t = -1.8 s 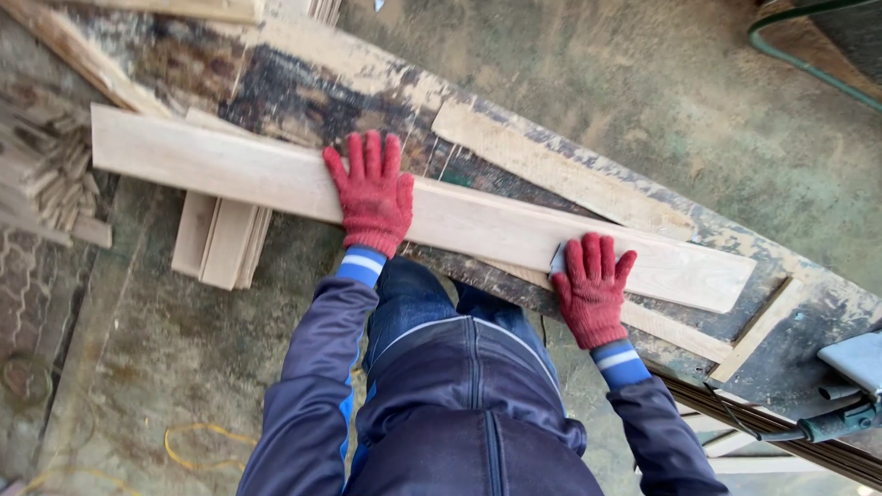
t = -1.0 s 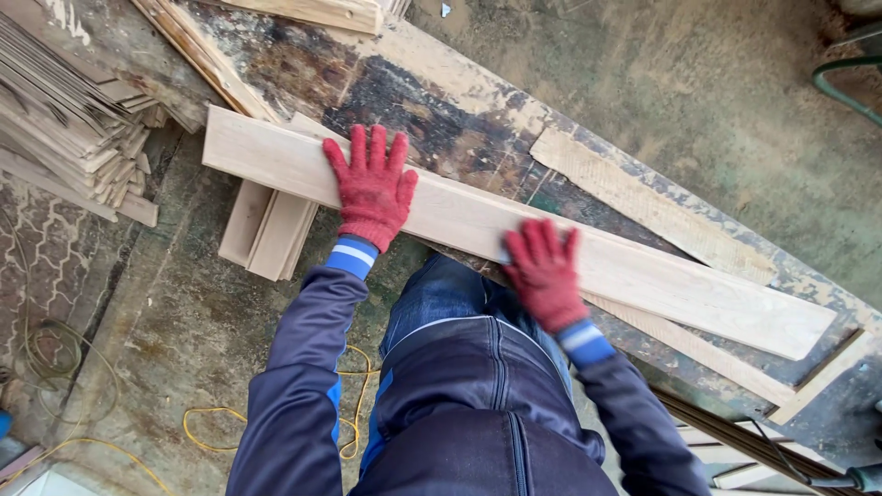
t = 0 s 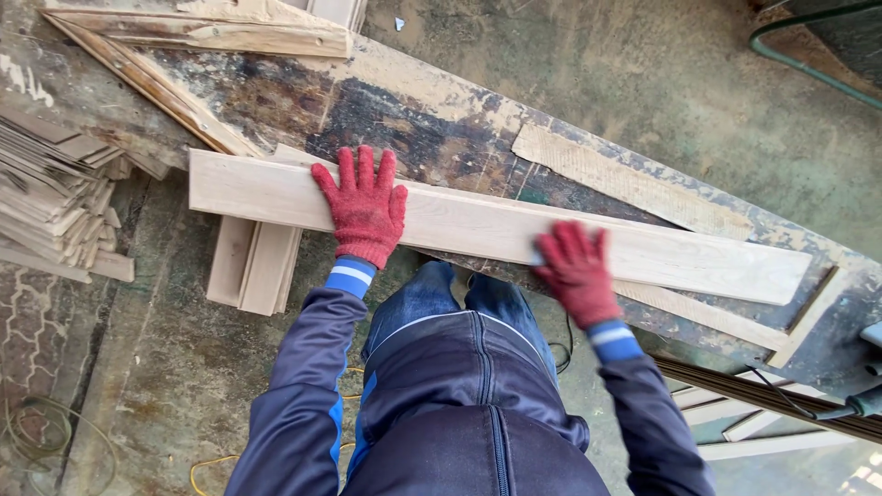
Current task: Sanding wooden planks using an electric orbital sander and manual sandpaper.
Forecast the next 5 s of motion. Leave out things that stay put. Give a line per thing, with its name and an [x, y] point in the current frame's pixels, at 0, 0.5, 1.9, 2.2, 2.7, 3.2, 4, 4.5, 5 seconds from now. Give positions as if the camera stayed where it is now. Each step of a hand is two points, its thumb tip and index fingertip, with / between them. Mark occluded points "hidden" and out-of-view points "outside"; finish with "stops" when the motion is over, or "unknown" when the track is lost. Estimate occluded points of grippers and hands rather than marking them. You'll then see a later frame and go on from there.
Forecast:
long pale wooden plank: [489, 227] [507, 223] [566, 211] [561, 211] [567, 202] [561, 209] [571, 210] [585, 211] [593, 214]
small blue-gray sandpaper piece: [543, 252] [523, 248] [668, 246] [765, 248] [765, 223] [786, 209] [769, 214] [808, 207] [819, 201]
left hand: [404, 188]/[390, 156] [402, 185]/[386, 151] [645, 196]/[629, 169] [643, 195]/[627, 169] [655, 189]/[642, 162] [654, 188]/[633, 161] [649, 188]/[628, 160] stops
right hand: [531, 271]/[537, 237] [526, 263]/[523, 227] [663, 263]/[661, 229] [747, 261]/[752, 227] [750, 237]/[763, 203] [773, 216]/[787, 186] [761, 215]/[788, 198] [805, 207]/[838, 199] [817, 206]/[849, 192]

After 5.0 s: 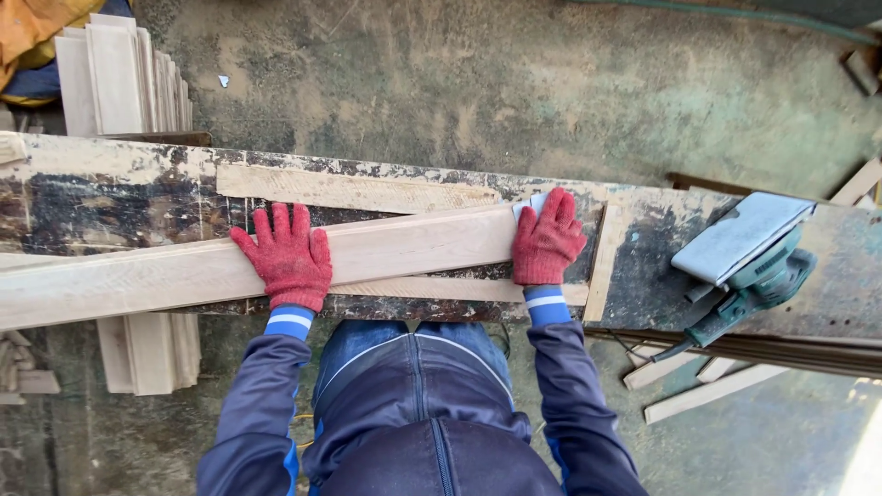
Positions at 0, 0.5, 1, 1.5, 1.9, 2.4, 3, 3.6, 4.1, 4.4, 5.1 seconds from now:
long pale wooden plank: [234, 269] [233, 269] [226, 270] [213, 259] [219, 252] [240, 242] [213, 249] [184, 254] [233, 224] [230, 223] [275, 213]
small blue-gray sandpaper piece: [531, 207] [537, 206] [476, 230] [531, 238] [465, 254] [415, 250] [319, 255] [160, 266] [130, 245] [356, 206] [543, 151]
left hand: [321, 231]/[299, 206] [324, 231]/[301, 208] [323, 233]/[300, 208] [330, 225]/[309, 202] [330, 226]/[309, 199] [338, 216]/[318, 189] [149, 227]/[129, 197] outside outside outside [297, 209]/[267, 169]
right hand: [525, 213]/[559, 193] [524, 214]/[559, 196] [461, 235]/[490, 209] [516, 246]/[546, 215] [454, 282]/[448, 251] [410, 280]/[398, 255] [320, 283]/[301, 260] [160, 290]/[144, 265] [139, 264]/[117, 229] [337, 221]/[350, 191] [540, 152]/[561, 135]

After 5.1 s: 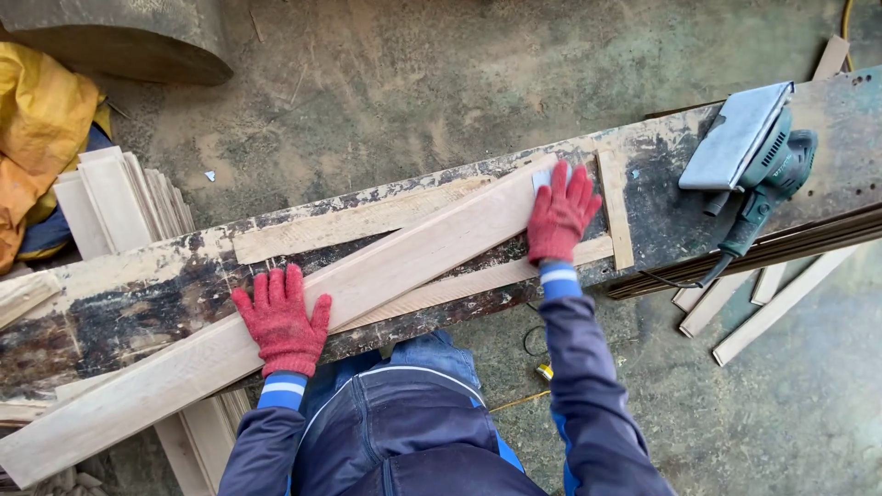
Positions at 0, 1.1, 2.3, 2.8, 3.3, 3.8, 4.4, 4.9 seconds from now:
long pale wooden plank: [310, 306] [283, 325] outside outside outside outside [13, 459] outside
left hand: [329, 296]/[295, 267] [95, 345]/[33, 379] outside outside outside outside [212, 483]/[226, 484] outside

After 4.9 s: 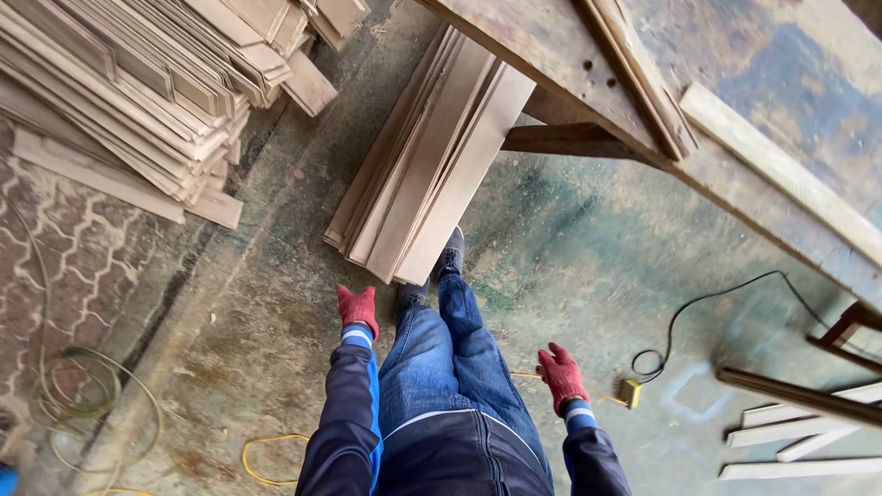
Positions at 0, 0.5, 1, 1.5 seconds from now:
long pale wooden plank: [441, 127] [441, 127] [441, 127] [413, 65]
left hand: [369, 288]/[339, 287] [376, 279]/[349, 261] [391, 181]/[356, 155] [397, 161]/[387, 139]
right hand: [543, 354]/[549, 345] [527, 389]/[525, 383] [389, 315]/[377, 283] [364, 272]/[356, 253]

